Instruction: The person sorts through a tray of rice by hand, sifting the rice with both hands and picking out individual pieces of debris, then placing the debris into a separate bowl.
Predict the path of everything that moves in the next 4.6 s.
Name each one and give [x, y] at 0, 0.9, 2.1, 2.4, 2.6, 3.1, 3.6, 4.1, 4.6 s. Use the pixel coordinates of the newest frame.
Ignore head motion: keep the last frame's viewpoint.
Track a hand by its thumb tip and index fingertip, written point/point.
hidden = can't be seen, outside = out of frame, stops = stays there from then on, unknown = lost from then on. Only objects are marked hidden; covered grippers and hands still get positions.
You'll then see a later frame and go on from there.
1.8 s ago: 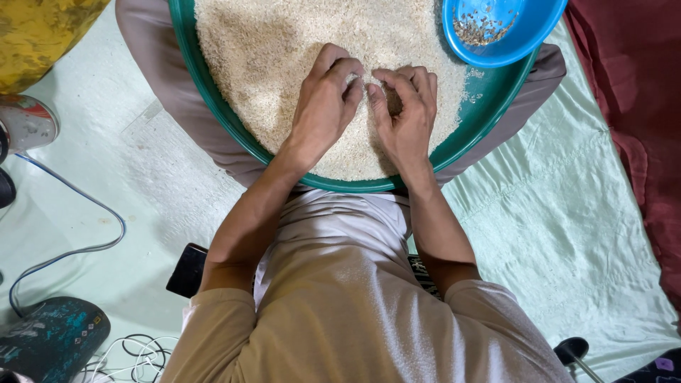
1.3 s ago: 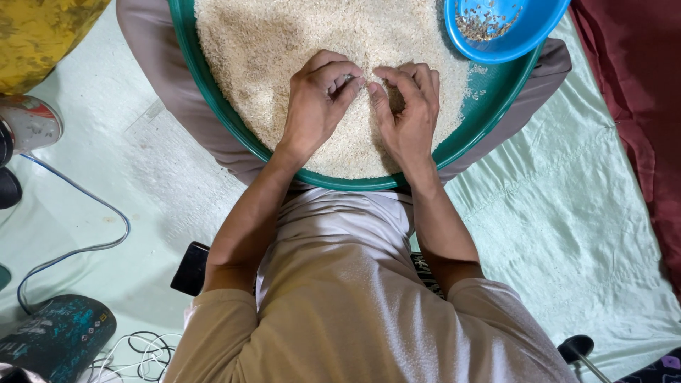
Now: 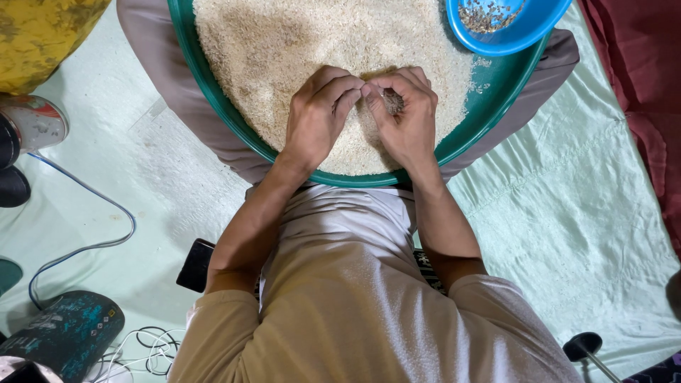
left hand: [363, 88]/[360, 82] [370, 105]/[370, 94] [370, 99]/[357, 59] [413, 147]/[399, 76] [413, 137]/[415, 74] [375, 120]/[395, 62] [353, 87]/[349, 22] [344, 86]/[330, 29] [408, 84]/[404, 70]
right hand: [363, 86]/[365, 85] [375, 105]/[377, 99] [482, 40]/[482, 57] [441, 79]/[446, 61] [443, 91]/[448, 61] [455, 91]/[449, 68] [444, 79]/[432, 50] [440, 71]/[418, 37] [442, 76]/[409, 42]

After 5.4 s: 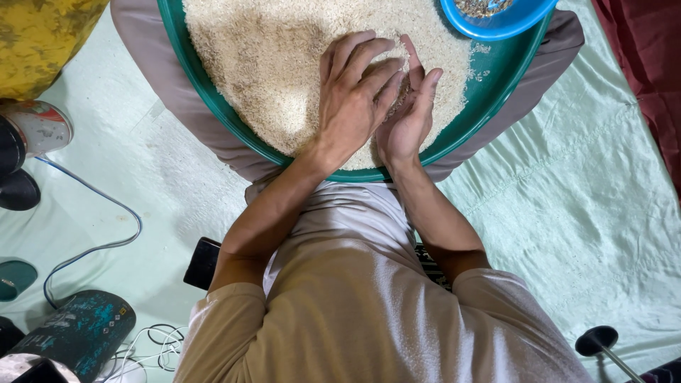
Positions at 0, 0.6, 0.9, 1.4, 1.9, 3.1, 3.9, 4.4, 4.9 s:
small piece of debris: hidden hidden [380, 67] [362, 68] [362, 67] [361, 64] hidden hidden hidden
left hand: [403, 74]/[399, 63] [402, 69]/[395, 61] [379, 73]/[385, 71] [359, 71]/[369, 68] [361, 72]/[369, 64] [362, 70]/[362, 68] [363, 35]/[367, 26] [401, 15]/outside outside
right hand: [439, 75]/[403, 38] [443, 76]/[405, 40] [418, 72]/[406, 41] [366, 81]/[371, 67] [367, 76]/[366, 62] [366, 75]/[363, 70] [396, 29]/[388, 33] outside outside

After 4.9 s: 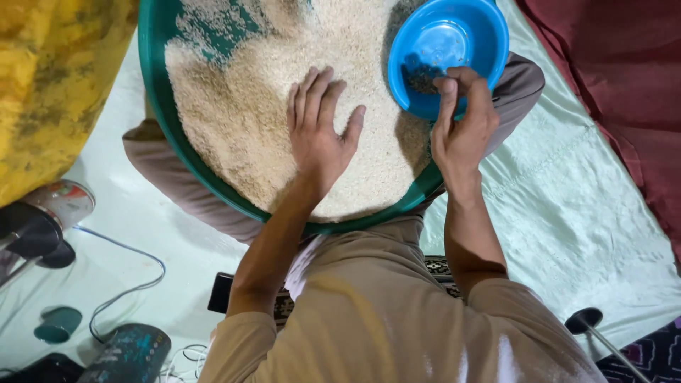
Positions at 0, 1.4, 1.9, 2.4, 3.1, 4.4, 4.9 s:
white rice grains: [311, 106] [310, 88] [309, 87] [295, 100] stops
left hand: [362, 106]/[346, 85] [348, 58]/[349, 40] [347, 59]/[348, 44] [343, 84]/[342, 57] [346, 185]/[346, 180] [350, 149]/[352, 147] [352, 165]/[354, 162]
right hand: [452, 84]/[449, 75] [340, 25]/[346, 19] [343, 26]/[351, 23] [352, 69]/[353, 68] [354, 168]/[352, 161] [365, 138]/[359, 133] [359, 168]/[358, 166]

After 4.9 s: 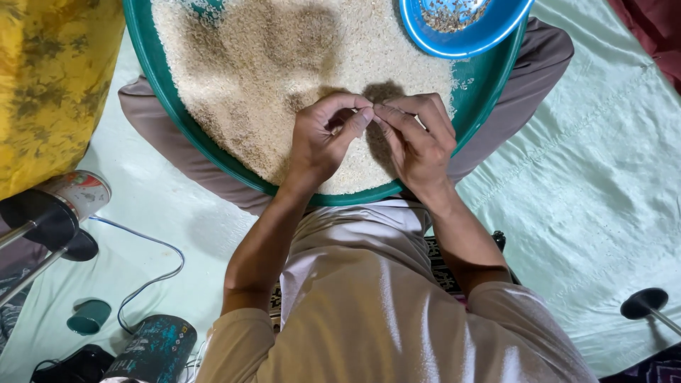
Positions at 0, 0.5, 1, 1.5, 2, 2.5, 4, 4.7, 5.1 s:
left hand: [367, 111]/[370, 109] [372, 123]/[378, 117] [400, 87]/[406, 69] [402, 55]/[401, 38] [400, 74]/[398, 53] [400, 75]/[398, 57] [330, 123]/[290, 85] [308, 32]/[305, 19] [316, 33]/[312, 19]
right hand: [375, 111]/[374, 108] [387, 125]/[385, 123] [446, 53]/[440, 56] [440, 47]/[445, 61] [420, 59]/[419, 48] [416, 58]/[416, 52] [351, 136]/[375, 89] [313, 53]/[311, 16] [318, 52]/[322, 22]

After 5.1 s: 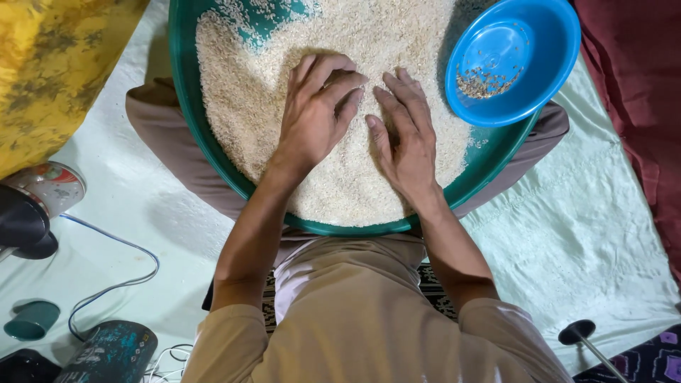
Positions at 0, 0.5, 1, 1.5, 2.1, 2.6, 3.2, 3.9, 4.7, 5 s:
left hand: [364, 93]/[362, 79] [363, 93]/[361, 80] [356, 109]/[357, 102] [357, 183]/[360, 183] [352, 183]/[358, 185] [354, 178]/[360, 177] [406, 180]/[405, 176] [426, 167]/[423, 155] stops
right hand: [370, 117]/[376, 89] [372, 114]/[376, 87] [371, 120]/[375, 92] [371, 189]/[365, 179] [356, 193]/[358, 187] [362, 184]/[359, 181] [508, 127]/[503, 126] [430, 168]/[431, 156] [435, 165]/[433, 161] [438, 168]/[440, 168]

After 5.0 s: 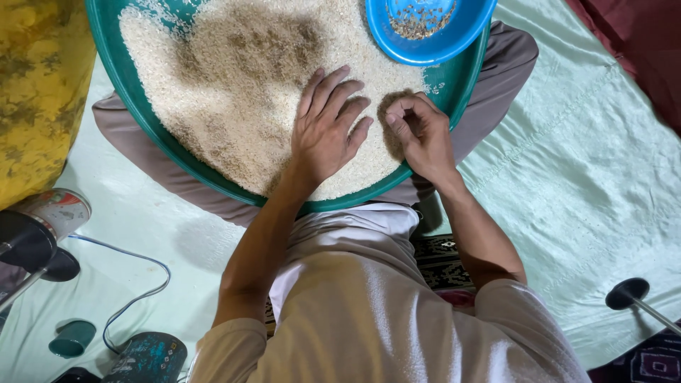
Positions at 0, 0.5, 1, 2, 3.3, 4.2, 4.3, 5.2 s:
left hand: [372, 115]/[368, 103] [379, 135]/[382, 127] [369, 119]/[371, 120] [371, 146]/[373, 149] [358, 133]/[357, 131] [371, 89]/[368, 88] [392, 72]/[389, 68] [357, 99]/[354, 97]
right hand: [388, 115]/[390, 115] [384, 128]/[382, 125] [375, 125]/[373, 126] [374, 149]/[379, 146] [378, 135]/[373, 131] [417, 89]/[409, 90] [432, 72]/[429, 67] [375, 98]/[374, 94]

